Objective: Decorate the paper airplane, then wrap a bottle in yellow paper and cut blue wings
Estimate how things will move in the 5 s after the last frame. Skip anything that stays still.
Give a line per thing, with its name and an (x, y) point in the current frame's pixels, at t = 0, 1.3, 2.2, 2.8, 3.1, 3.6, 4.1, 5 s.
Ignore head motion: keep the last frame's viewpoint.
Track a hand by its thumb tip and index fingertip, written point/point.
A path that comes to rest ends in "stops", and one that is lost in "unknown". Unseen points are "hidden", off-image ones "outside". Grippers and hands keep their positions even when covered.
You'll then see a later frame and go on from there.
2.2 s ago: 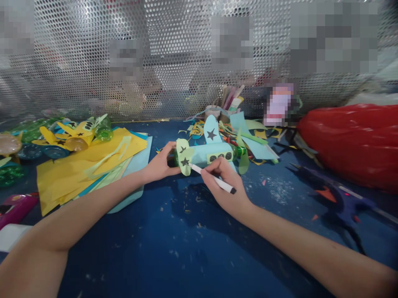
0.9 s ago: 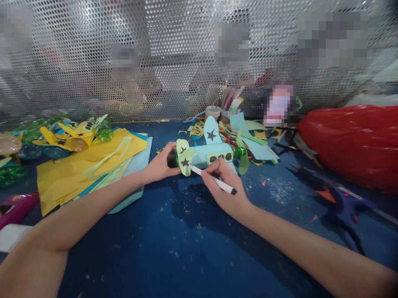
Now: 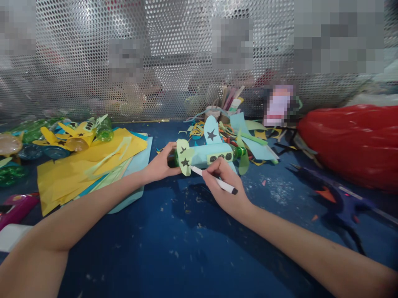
bottle airplane with light blue paper wings: (204, 154) (204, 155) (208, 158) (205, 152) (203, 151) (151, 111) (118, 104) (95, 119)
white marker with black end: (214, 180) (214, 180) (192, 215) (193, 212) (193, 213) (192, 213) (191, 214) (196, 185)
left hand: (186, 171)/(183, 148) (186, 170)/(183, 148) (185, 176)/(186, 150) (186, 166)/(178, 149) (183, 163)/(177, 148) (146, 125)/(133, 117) (110, 113)/(99, 112) (101, 126)/(77, 125)
right hand: (204, 172)/(212, 177) (205, 171)/(212, 178) (188, 219)/(186, 218) (189, 212)/(187, 215) (187, 213)/(185, 215) (188, 212)/(184, 215) (189, 214)/(182, 216) (192, 188)/(188, 184)

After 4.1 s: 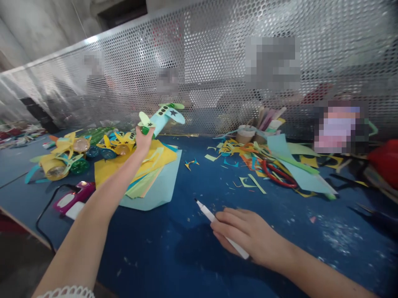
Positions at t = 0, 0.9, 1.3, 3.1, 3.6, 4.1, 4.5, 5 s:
bottle airplane with light blue paper wings: (159, 120) (139, 133) stops
white marker with black end: (221, 228) (227, 202) (263, 171) hidden hidden hidden hidden hidden
clear plastic bottle: hidden hidden hidden hidden hidden (190, 118) (224, 144) (224, 144)
left hand: (153, 128)/(145, 126) (144, 136)/(127, 134) (168, 140)/(167, 141) unknown
right hand: (218, 228)/(211, 228) (223, 204)/(219, 199) (252, 173)/(252, 170) unknown

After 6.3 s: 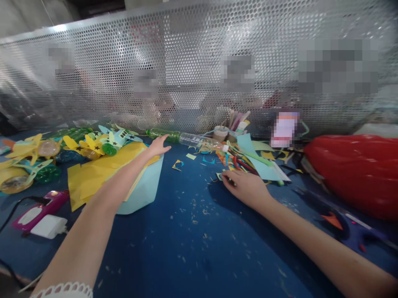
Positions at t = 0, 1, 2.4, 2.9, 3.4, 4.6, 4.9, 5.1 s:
yellow paper sheet: (103, 171) (120, 167) (113, 171) (109, 167) hidden (209, 215) (215, 185) (205, 163)
left hand: (171, 147)/(169, 135) (138, 160)/(144, 153) (205, 168)/(206, 167) (153, 168)/(149, 157) unknown
right hand: (224, 176)/(224, 179) (223, 177)/(223, 180) (238, 161)/(232, 161) (254, 147)/(258, 136) (227, 165)/(223, 159) (231, 159)/(223, 148) unknown

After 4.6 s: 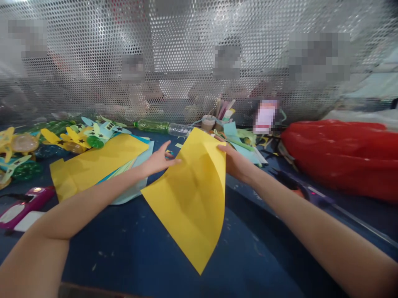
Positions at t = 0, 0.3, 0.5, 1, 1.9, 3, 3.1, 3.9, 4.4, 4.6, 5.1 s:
yellow paper sheet: (190, 192) (198, 168) (189, 148) (188, 159) (185, 153) stops
left hand: (182, 161)/(173, 144) (175, 149)/(177, 149) (165, 145)/(166, 142) (183, 198)/(181, 175) (171, 172)/(170, 163) (172, 173)/(185, 171) (174, 176)/(188, 176) (185, 179)/(188, 181) stops

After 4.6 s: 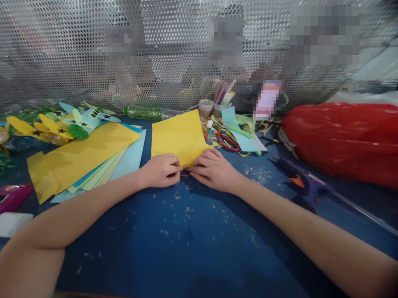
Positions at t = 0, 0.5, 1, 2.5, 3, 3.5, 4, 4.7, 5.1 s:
yellow paper sheet: (180, 141) (179, 141) (179, 141) (178, 142) (180, 143) (190, 121) (200, 116) (174, 139) (190, 132)
left hand: (180, 171)/(181, 172) (179, 171)/(182, 173) (179, 171)/(182, 172) (152, 166)/(158, 166) (161, 142)/(160, 142) (143, 112)/(152, 115) (161, 125)/(162, 123) (145, 116)/(147, 119) (132, 104)/(164, 120)
right hand: (192, 173)/(184, 170) (199, 168)/(205, 176) (210, 163)/(220, 171) (202, 167)/(198, 171) (196, 167)/(193, 150) (226, 137)/(225, 134) (244, 123)/(244, 122) (218, 134)/(215, 138) (229, 131)/(227, 129)

